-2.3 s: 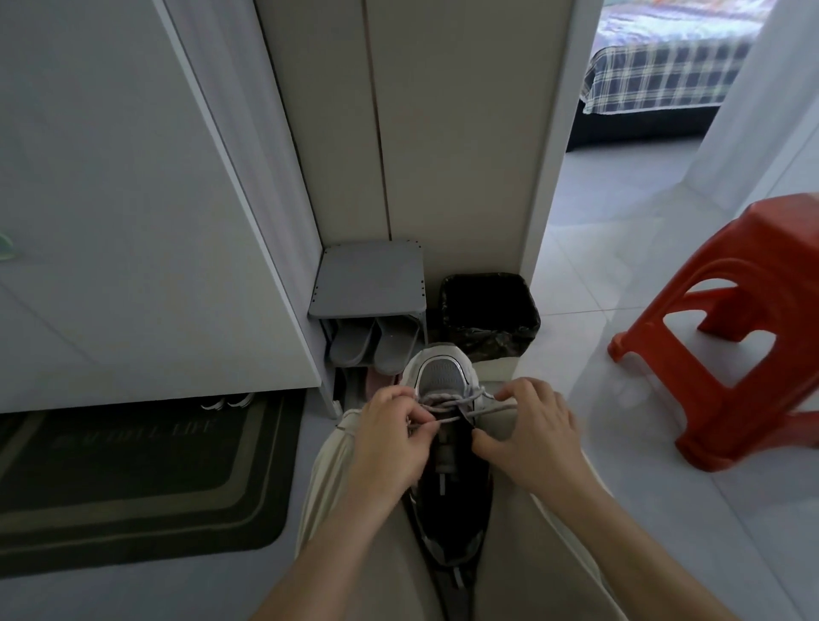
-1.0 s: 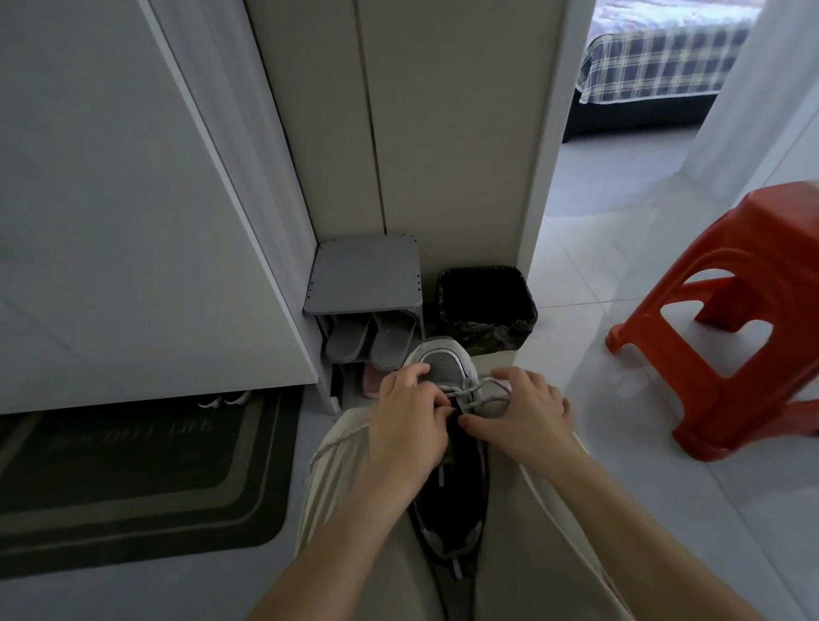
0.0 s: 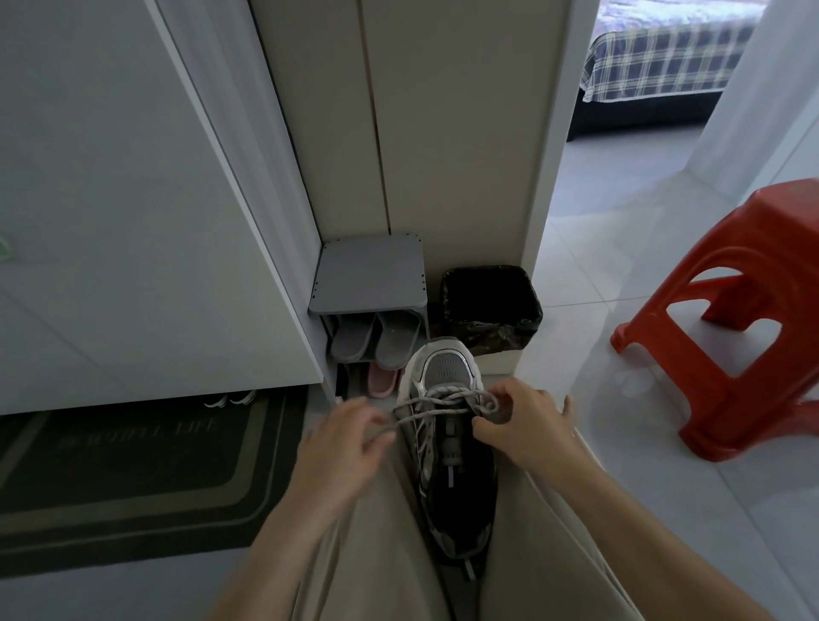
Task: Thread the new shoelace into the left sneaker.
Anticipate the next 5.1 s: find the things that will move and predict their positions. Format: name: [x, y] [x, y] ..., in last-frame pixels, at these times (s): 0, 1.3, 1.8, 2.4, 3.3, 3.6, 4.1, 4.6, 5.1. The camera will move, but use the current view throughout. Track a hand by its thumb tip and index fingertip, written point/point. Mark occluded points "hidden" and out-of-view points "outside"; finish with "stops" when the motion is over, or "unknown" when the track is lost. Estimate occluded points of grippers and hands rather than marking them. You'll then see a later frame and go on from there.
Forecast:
light grey shoelace: [438, 406] [426, 413] [428, 395] [387, 246] [387, 391] [418, 399] [425, 397] stops
left hand: [395, 427]/[393, 417] [379, 426]/[379, 421] [428, 383]/[422, 385] [332, 355]/[344, 351] [378, 396]/[381, 396] [401, 396]/[395, 395] [414, 390]/[407, 395] [417, 397]/[411, 396] [420, 389]/[413, 388]
right hand: [475, 412]/[487, 398] [468, 412]/[473, 398] [428, 394]/[427, 381] [382, 238]/[380, 256] [363, 304]/[365, 285] [437, 391]/[443, 404] [434, 405]/[436, 404] [432, 411]/[424, 404] [433, 412]/[424, 409]

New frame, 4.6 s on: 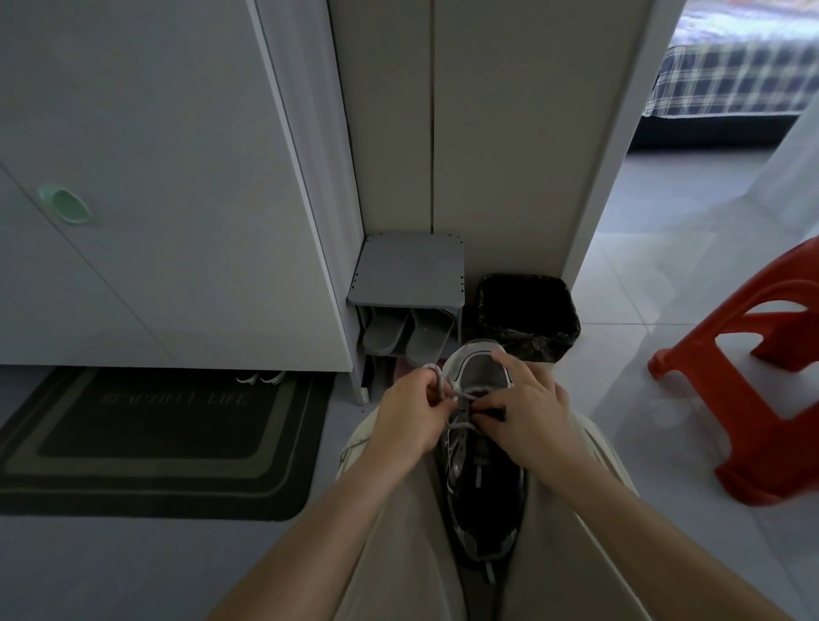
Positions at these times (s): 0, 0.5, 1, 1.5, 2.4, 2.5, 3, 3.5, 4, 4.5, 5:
light grey shoelace: [461, 397] [461, 396] [461, 395] [466, 407] [476, 403] [475, 403] [491, 412] [475, 404] [491, 414] [501, 407] [489, 411]
left hand: [453, 395]/[448, 394] [458, 388]/[450, 385] [463, 396]/[455, 393] [468, 418]/[452, 399] [473, 423]/[451, 406] [474, 427]/[451, 407] [467, 423]/[444, 417] [469, 426]/[447, 418] [467, 425]/[441, 407] [465, 421]/[465, 383] [464, 422]/[463, 392]
right hand: [468, 411]/[460, 403] [468, 412]/[459, 408] [463, 410]/[454, 403] [478, 423]/[481, 430] [489, 405]/[501, 394] [493, 402]/[502, 401] [624, 428]/[623, 429] [490, 397]/[496, 406] [628, 424]/[630, 449] [558, 410]/[563, 393] [529, 419]/[537, 431]

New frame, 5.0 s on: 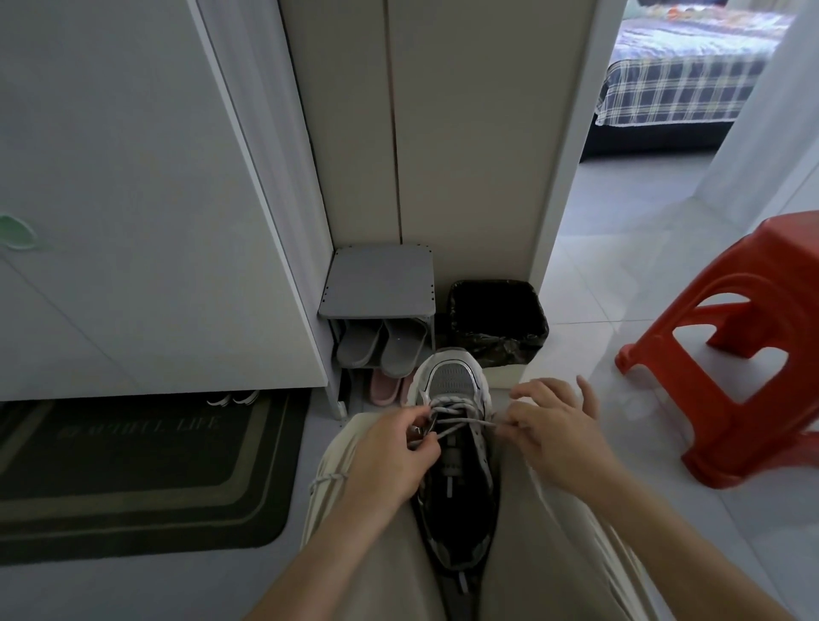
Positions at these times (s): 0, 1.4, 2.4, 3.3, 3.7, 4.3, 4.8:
grey and white sneaker: [453, 458] [456, 458] [456, 458] [463, 459] [466, 459] [459, 456] [473, 462]
light grey shoelace: [461, 417] [465, 426] [464, 411] [473, 402] [474, 402] [445, 417] [478, 400]
left hand: [436, 430]/[435, 400] [428, 440]/[437, 444] [442, 429]/[432, 429] [481, 432]/[482, 421] [466, 429]/[465, 435] [382, 447]/[381, 447] [480, 431]/[472, 413]
right hand: [499, 422]/[508, 433] [554, 368]/[543, 369] [493, 425]/[487, 423] [482, 422]/[480, 429] [476, 442]/[478, 408] [481, 438]/[492, 379] [483, 440]/[528, 366]

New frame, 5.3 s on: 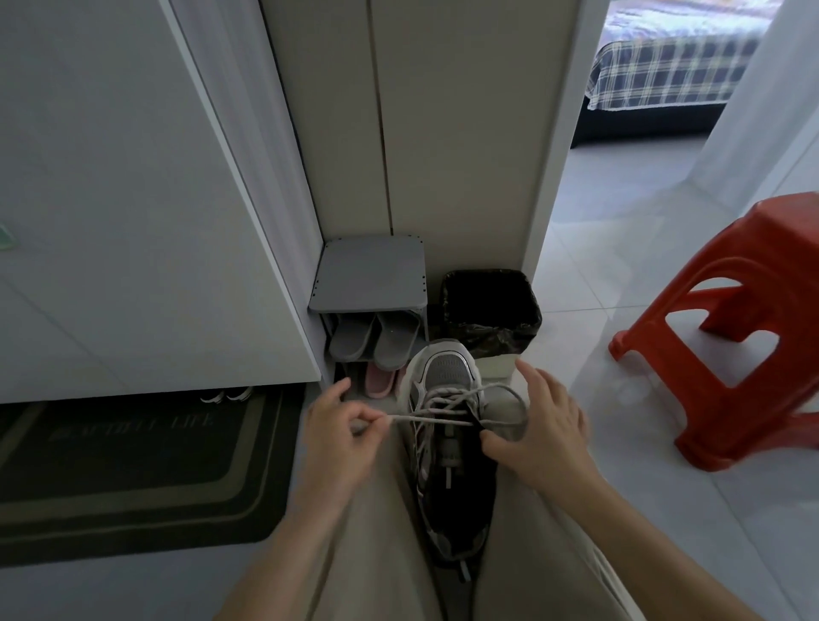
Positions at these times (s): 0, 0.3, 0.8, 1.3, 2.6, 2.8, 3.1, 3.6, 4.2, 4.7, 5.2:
light grey shoelace: [443, 410] [438, 411] [465, 404] [437, 413] [425, 411] [435, 401] [434, 397] [437, 397] [413, 403] stops
left hand: [392, 416]/[389, 422] [340, 437]/[339, 435] [459, 413]/[457, 407] [387, 443]/[386, 448] [426, 379]/[419, 381] [373, 353]/[383, 350] [342, 370]/[354, 364] [340, 405]/[344, 413] [402, 403]/[406, 409] [419, 416]/[418, 411] [425, 415]/[423, 414]
right hand: [479, 429]/[517, 352] [475, 427]/[508, 359] [475, 426]/[496, 375] [475, 425]/[486, 382] [415, 386]/[420, 382] [413, 336]/[422, 352] [406, 293]/[412, 316] [406, 249]/[407, 260] [420, 404]/[432, 420] [433, 427]/[436, 424] [431, 426]/[424, 418]

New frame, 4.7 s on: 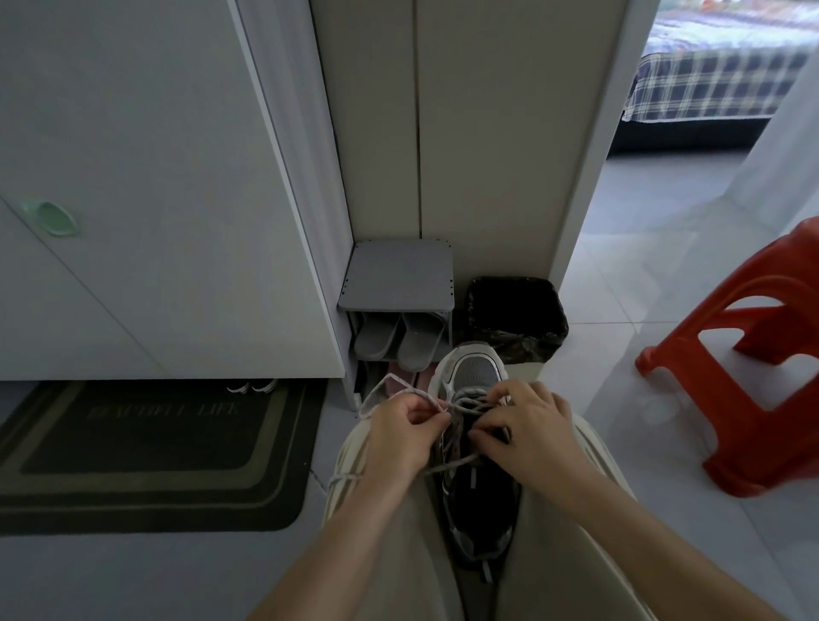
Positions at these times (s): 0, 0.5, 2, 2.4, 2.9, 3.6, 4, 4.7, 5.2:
grey and white sneaker: [475, 455] [473, 454] [475, 456] [477, 451] [478, 449] [474, 450] [478, 450] [477, 452] [492, 446]
light grey shoelace: [454, 405] [450, 404] [458, 405] [472, 411] [479, 409] [481, 413] [487, 415] [489, 417] [489, 407]
left hand: [448, 416]/[448, 411] [455, 415]/[453, 414] [461, 437]/[447, 431] [459, 436]/[447, 431] [457, 434]/[447, 434] [454, 437]/[442, 430] [455, 436]/[457, 399] [450, 433]/[448, 415] [580, 448]/[568, 426]
right hand: [464, 427]/[466, 425] [461, 427]/[454, 419] [468, 442]/[471, 435] [499, 421]/[499, 425] [514, 402]/[519, 391] [519, 418]/[522, 420] [560, 418]/[561, 419] [596, 426]/[598, 427] [539, 364]/[545, 392]

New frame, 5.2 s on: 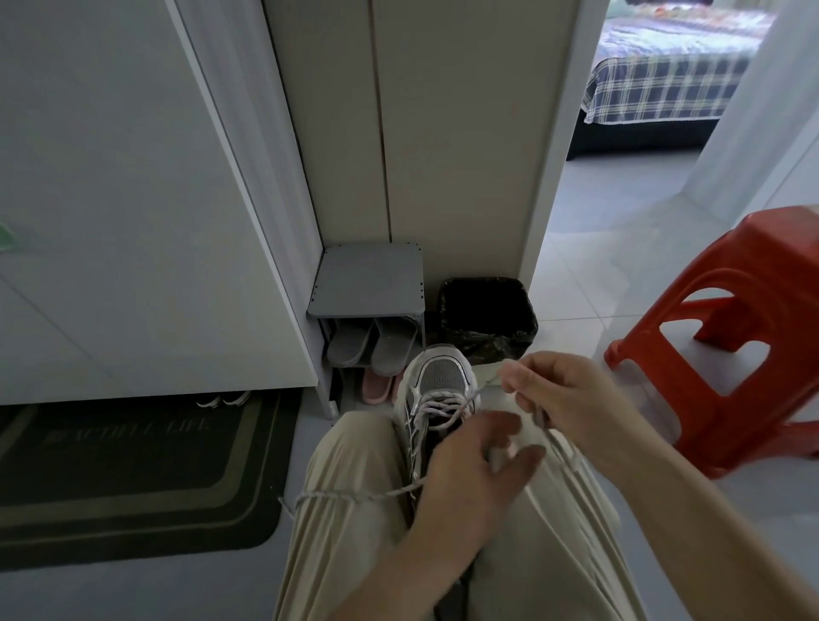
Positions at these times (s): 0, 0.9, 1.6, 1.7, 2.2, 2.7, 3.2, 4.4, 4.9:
grey and white sneaker: [433, 442] [433, 442] [433, 442] [433, 442] [456, 445] [453, 444] [448, 445] [436, 447] [449, 446]
light grey shoelace: [450, 410] [451, 419] [443, 422] [446, 418] [459, 415] [457, 409] [453, 413] [434, 423] [452, 416]
left hand: [539, 446]/[529, 425] [477, 420]/[453, 419] [395, 429]/[398, 426] [416, 424]/[425, 415] [470, 442]/[468, 421] [468, 448]/[466, 425] [467, 442]/[466, 433] [361, 436]/[344, 414] [455, 431]/[457, 425]
right hand: [498, 364]/[504, 392] [462, 407]/[471, 435] [498, 432]/[487, 440] [496, 434]/[486, 437] [494, 446]/[483, 452] [493, 432]/[486, 438] [452, 463]/[471, 441] [467, 447]/[497, 369] [472, 446]/[502, 368]

